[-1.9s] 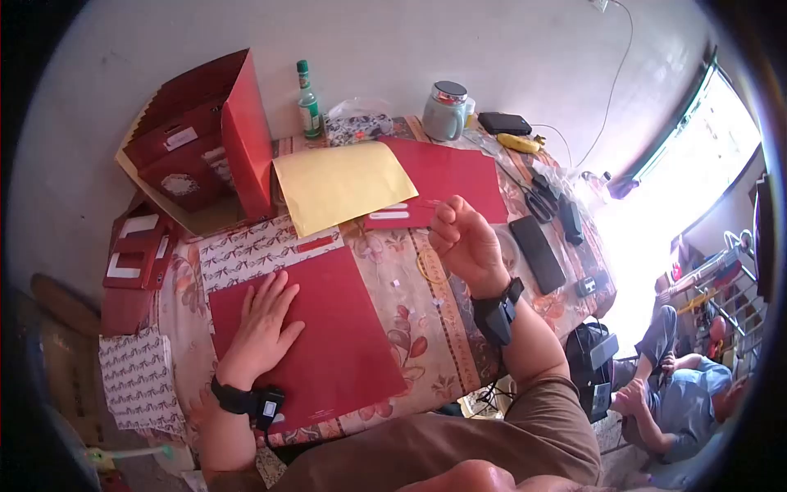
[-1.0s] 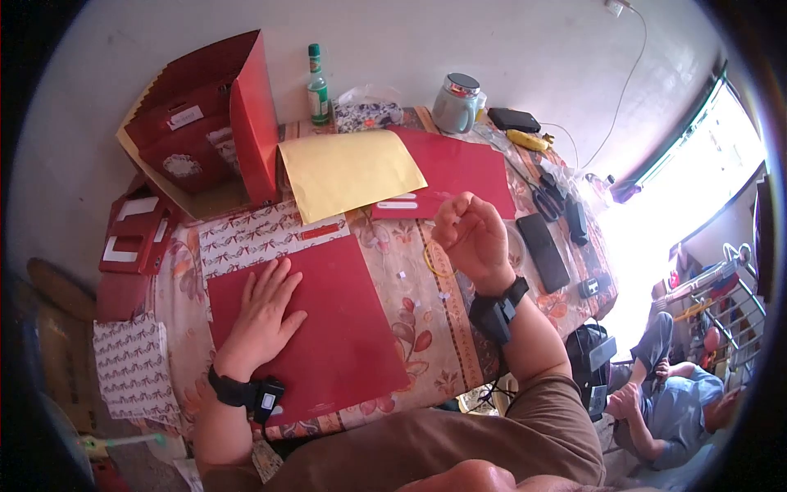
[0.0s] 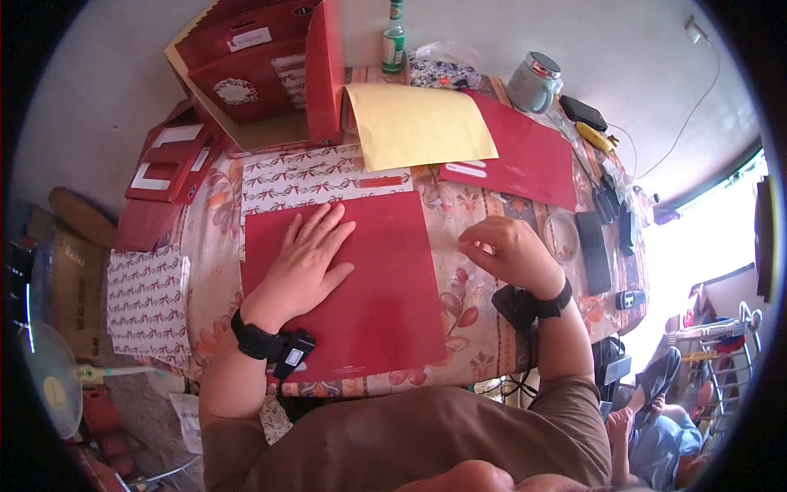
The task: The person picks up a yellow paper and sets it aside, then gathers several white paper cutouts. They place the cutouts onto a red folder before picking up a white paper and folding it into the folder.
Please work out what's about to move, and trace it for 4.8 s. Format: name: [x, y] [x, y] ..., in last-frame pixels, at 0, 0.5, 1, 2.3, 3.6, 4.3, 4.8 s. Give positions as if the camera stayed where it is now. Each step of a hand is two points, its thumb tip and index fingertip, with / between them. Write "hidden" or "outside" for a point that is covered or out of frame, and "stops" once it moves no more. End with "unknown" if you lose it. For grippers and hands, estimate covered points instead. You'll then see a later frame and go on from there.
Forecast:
right hand: [469, 253]/[470, 245] [492, 231]/[509, 172] [504, 251]/[525, 186] [489, 254]/[521, 188] [487, 249]/[544, 183] [468, 262]/[512, 191] [468, 262]/[514, 189]

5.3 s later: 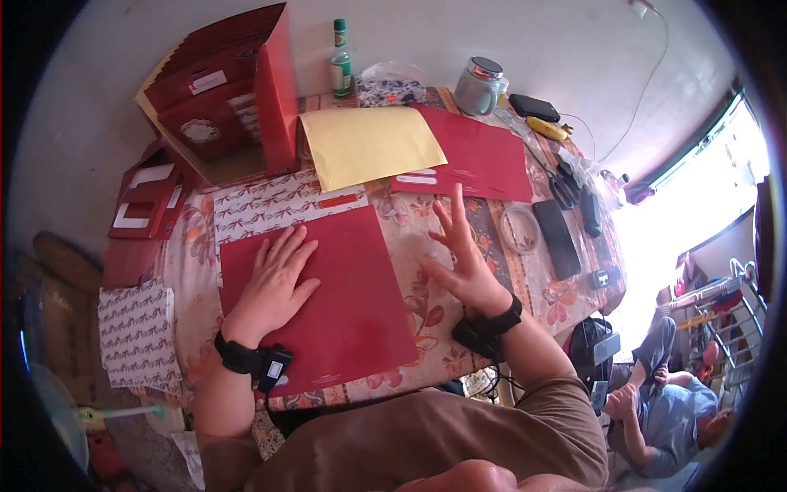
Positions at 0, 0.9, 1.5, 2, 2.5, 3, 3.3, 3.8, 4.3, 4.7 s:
yellow paper sheet: [371, 144] [371, 144] [371, 144] [371, 144] [371, 144] [371, 144] [371, 144] [370, 142] [412, 81] [459, 84]
left hand: [311, 282]/[309, 243] [313, 281]/[311, 242] [310, 285]/[311, 243] [310, 288]/[310, 243] [327, 268]/[321, 248] [326, 275]/[321, 252] stops
right hand: [422, 265]/[455, 190] [399, 330]/[376, 294] [393, 337]/[366, 296] [395, 330]/[367, 279] [390, 328]/[365, 277] [438, 252]/[432, 241] [439, 255]/[441, 253] [382, 210]/[371, 184] [446, 150]/[449, 101] [473, 141]/[490, 102]

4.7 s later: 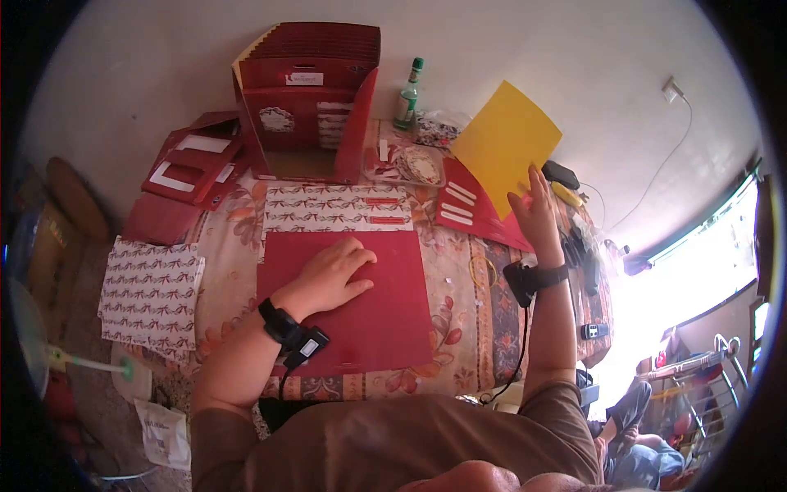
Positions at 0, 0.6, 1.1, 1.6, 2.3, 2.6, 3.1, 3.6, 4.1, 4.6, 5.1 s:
yellow paper sheet: [507, 144] [516, 182] [497, 193] [505, 139] [469, 123] [484, 127] [496, 133] [496, 127] [468, 122] [444, 105] [433, 111]
right hand: [513, 196]/[532, 167] [524, 226]/[531, 202] [511, 242]/[513, 223] [515, 203]/[524, 168] [504, 180]/[507, 150] [517, 174]/[520, 143] [533, 175]/[535, 151] [524, 173]/[530, 155] [499, 166]/[504, 146] [483, 158]/[492, 138] [429, 196]/[426, 179]

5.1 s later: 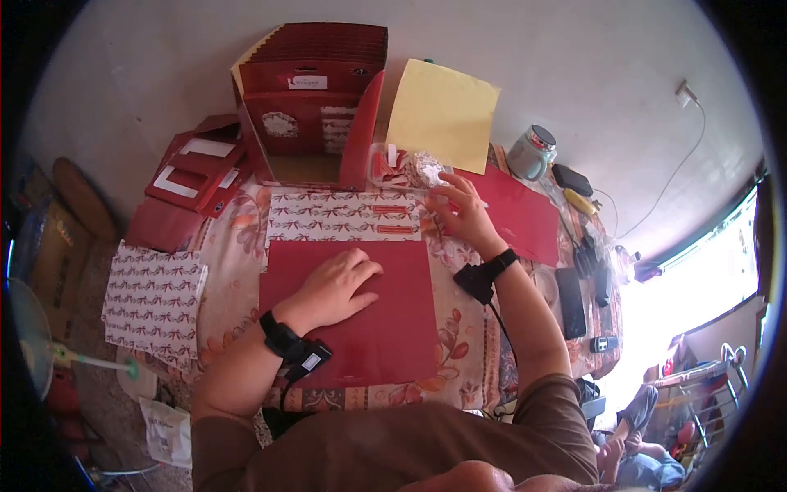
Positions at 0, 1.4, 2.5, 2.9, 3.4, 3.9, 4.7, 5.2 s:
white floral paper cutouts: [425, 169] [426, 168] [422, 168] [440, 173] [401, 250] [382, 259] [382, 261] [372, 251]
white scalloped paper cutout: hidden hidden hidden hidden hidden hidden [408, 266] [435, 219]
right hand: [439, 204]/[436, 187] [430, 205]/[431, 181] [432, 201]/[435, 172] [454, 188]/[456, 168] [425, 251]/[422, 232] [409, 271]/[406, 260] [417, 265]/[410, 257] [449, 220]/[440, 219]

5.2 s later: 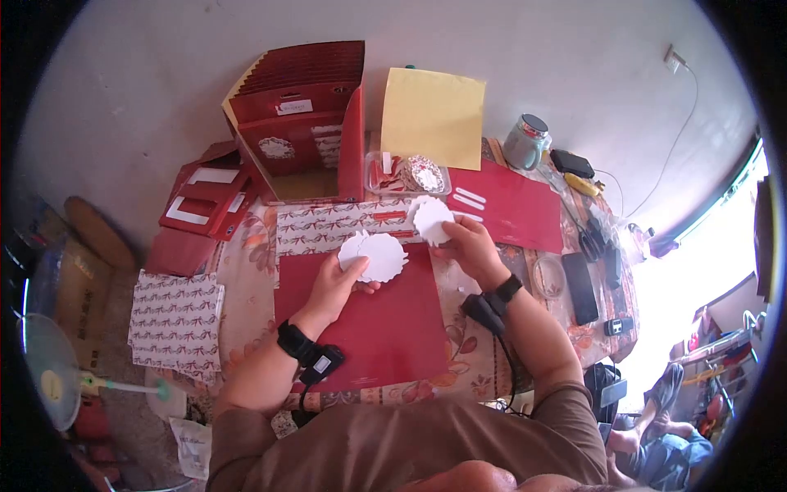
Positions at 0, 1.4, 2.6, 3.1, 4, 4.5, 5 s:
white floral paper cutouts: [374, 257] [377, 260] [379, 263] [382, 263] [392, 260] [375, 244] [368, 283]
round lace-edged paper cutout: hidden hidden hidden [405, 272] [415, 262] [419, 254] [413, 262]
white scalloped paper cutout: [432, 220] [422, 170] [422, 170] hidden hidden hidden hidden
white scalloped paper cutout: hidden [434, 200] [430, 177] stops
left hand: [365, 259]/[369, 251] [367, 261]/[373, 253] [371, 263]/[373, 253] [366, 262]/[379, 257] [376, 269]/[381, 271] [352, 253]/[356, 251] [352, 252]/[372, 269]
right hand: [445, 220]/[437, 219] [441, 223]/[436, 204] [414, 258]/[408, 240] [411, 276]/[404, 268] [420, 267]/[410, 256] [425, 257]/[416, 246] [425, 263]/[413, 255]

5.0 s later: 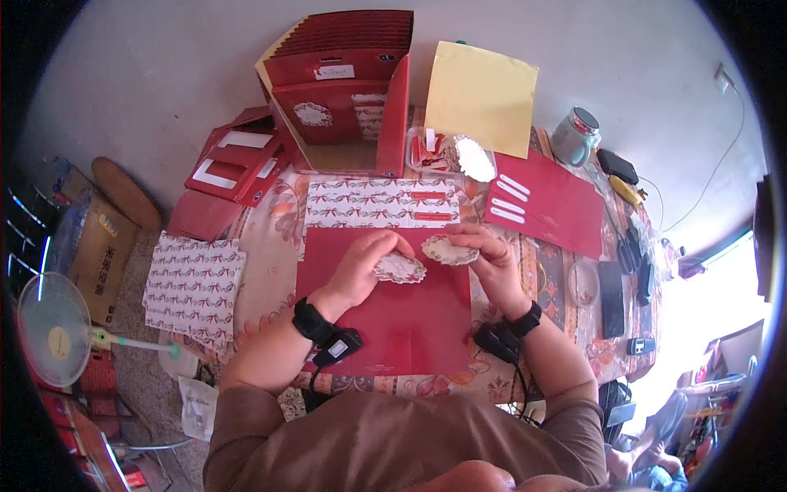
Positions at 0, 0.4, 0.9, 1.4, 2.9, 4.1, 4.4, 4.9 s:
white floral paper cutouts: [398, 267] [410, 296] [407, 309] [409, 299] [395, 262] [349, 361] stops
round lace-edged paper cutout: [449, 250] [438, 261] [428, 292] [435, 271] [458, 224] [456, 230] [438, 275] [438, 273]
left hand: [385, 232]/[405, 252] [415, 264]/[422, 276] [415, 283]/[412, 290] [416, 275]/[410, 285] [392, 258]/[403, 230] [359, 335]/[386, 318] stops
right hand: [461, 252]/[450, 243] [459, 260]/[442, 246] [443, 277]/[441, 264] [450, 267]/[455, 256] [461, 247]/[465, 218] [460, 261]/[468, 218] [451, 296]/[452, 254] [453, 295]/[451, 253]

